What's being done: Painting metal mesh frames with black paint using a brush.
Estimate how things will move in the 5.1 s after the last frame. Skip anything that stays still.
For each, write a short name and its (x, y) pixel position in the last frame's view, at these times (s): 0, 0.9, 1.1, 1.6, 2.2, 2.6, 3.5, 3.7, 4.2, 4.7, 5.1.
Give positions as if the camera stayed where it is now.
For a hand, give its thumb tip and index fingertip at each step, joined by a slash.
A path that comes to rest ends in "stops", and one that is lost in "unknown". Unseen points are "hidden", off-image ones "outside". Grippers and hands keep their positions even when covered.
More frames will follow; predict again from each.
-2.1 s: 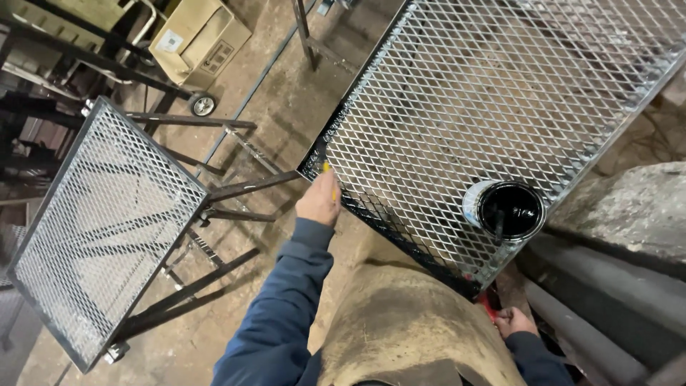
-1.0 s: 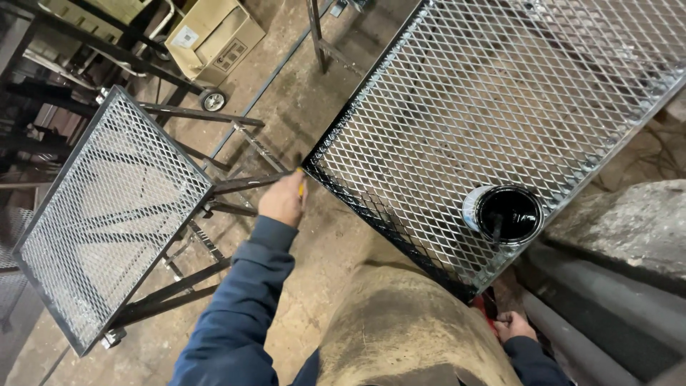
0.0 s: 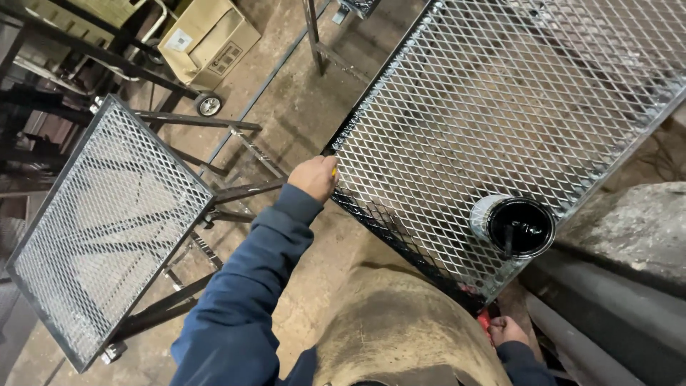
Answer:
yellow-handled paintbrush: (333, 172) (520, 216) (543, 233) (542, 223) (536, 218) (535, 218) (512, 207) (461, 200) (340, 99) (347, 90) (354, 67)
left hand: (335, 169)/(332, 166) (509, 221)/(519, 209) (543, 246)/(547, 232) (542, 232)/(542, 217) (537, 227)/(536, 213) (535, 228)/(535, 213) (520, 213)/(504, 204) (439, 178)/(446, 189) (330, 101)/(331, 95) (349, 83)/(347, 80) (364, 67)/(362, 65)
right hand: (490, 324)/(495, 323) (489, 330)/(492, 328) (483, 334)/(487, 336) (482, 342)/(487, 343) (485, 343)/(490, 343) (484, 343)/(490, 343) (488, 342)/(491, 343) (491, 338)/(496, 339) (485, 334)/(491, 335) (473, 340)/(480, 341) (467, 337)/(476, 335)

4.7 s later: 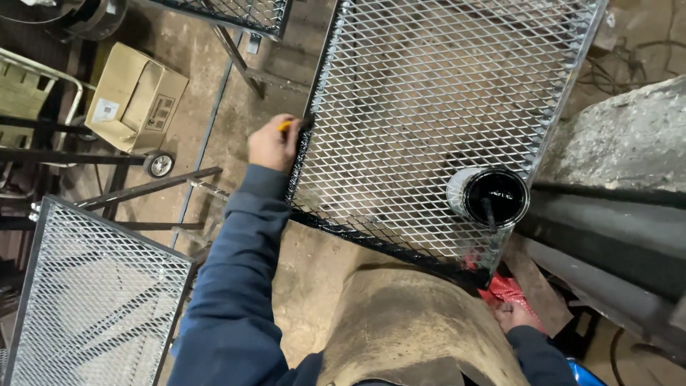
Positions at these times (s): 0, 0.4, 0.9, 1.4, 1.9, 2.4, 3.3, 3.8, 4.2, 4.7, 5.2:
yellow-handled paintbrush: (293, 124) (291, 100) (293, 84) (315, 64) (305, 100) (301, 120) (302, 139) (297, 144) (294, 142) (319, 83) (317, 101)
left hand: (292, 118)/(289, 114) (302, 98)/(300, 96) (304, 81)/(303, 80) (319, 61)/(309, 69) (314, 93)/(308, 96) (306, 123)/(302, 115) (303, 134)/(300, 128) (300, 142)/(297, 137) (302, 139)/(298, 134) (325, 86)/(319, 87) (322, 98)/(318, 93)
right hand: (494, 310)/(501, 308) (488, 310)/(496, 305) (487, 307)/(494, 302) (488, 305)/(495, 300) (485, 303)/(494, 297) (490, 298)/(497, 294) (498, 299)/(504, 297) (498, 299)/(503, 296) (497, 296)/(502, 294) (496, 307)/(503, 303) (494, 307)/(499, 304)

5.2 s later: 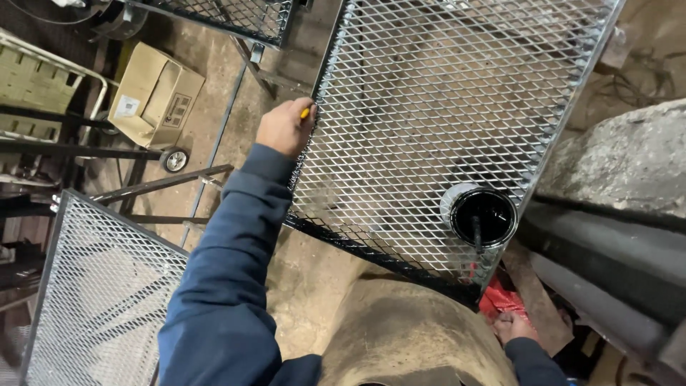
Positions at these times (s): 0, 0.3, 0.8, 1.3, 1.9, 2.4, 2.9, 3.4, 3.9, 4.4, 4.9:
yellow-handled paintbrush: (308, 113) (313, 134) (324, 142) (326, 149) (317, 156) (308, 130) (291, 150) (297, 110) (292, 156) (286, 158) (319, 173)
left hand: (313, 110)/(309, 104) (319, 140)/(315, 132) (328, 150)/(327, 150) (333, 153)/(327, 158) (331, 163)/(326, 165) (307, 135)/(301, 141) (297, 151)/(295, 144) (305, 115)/(302, 114) (297, 152)/(290, 152) (291, 157)/(284, 158) (327, 174)/(320, 176)

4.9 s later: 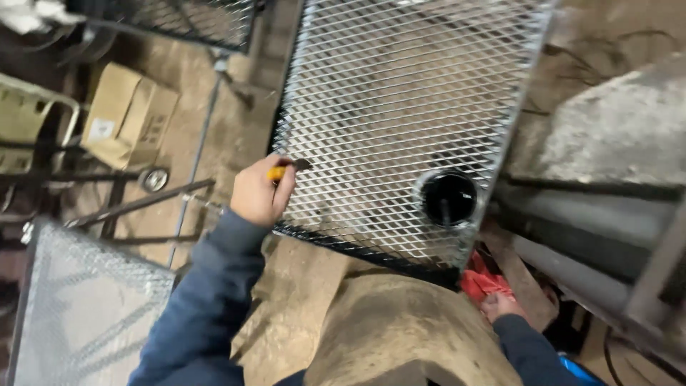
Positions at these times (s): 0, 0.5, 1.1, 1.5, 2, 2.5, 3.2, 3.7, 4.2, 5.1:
yellow-handled paintbrush: (286, 169) (443, 209) (445, 194) (444, 195) (443, 194) (440, 196) (244, 121) (245, 80) (244, 70) (428, 194)
left hand: (294, 170)/(288, 173) (446, 222)/(448, 203) (447, 203)/(446, 190) (447, 204)/(444, 190) (445, 203)/(443, 190) (444, 206)/(439, 192) (229, 131)/(233, 122) (244, 80)/(244, 76) (247, 64)/(246, 63) (433, 206)/(431, 189)
right hand: (483, 302)/(487, 302) (480, 298)/(485, 297) (484, 304)/(489, 301) (485, 303)/(490, 301) (486, 303)/(490, 301) (486, 301)/(490, 298) (481, 299)/(486, 299) (464, 311)/(469, 309) (461, 306)/(462, 304) (458, 304)/(465, 299)

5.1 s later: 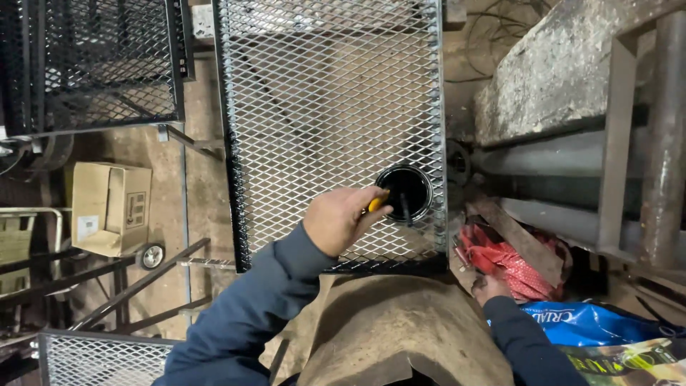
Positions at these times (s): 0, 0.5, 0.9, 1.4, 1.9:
yellow-handled paintbrush: (381, 200) (386, 190) (384, 191) (342, 196) (179, 175)
left hand: (388, 211)/(382, 195) (394, 197)/(385, 185) (392, 198)/(383, 186) (308, 189)/(319, 194) (171, 186)/(173, 178)

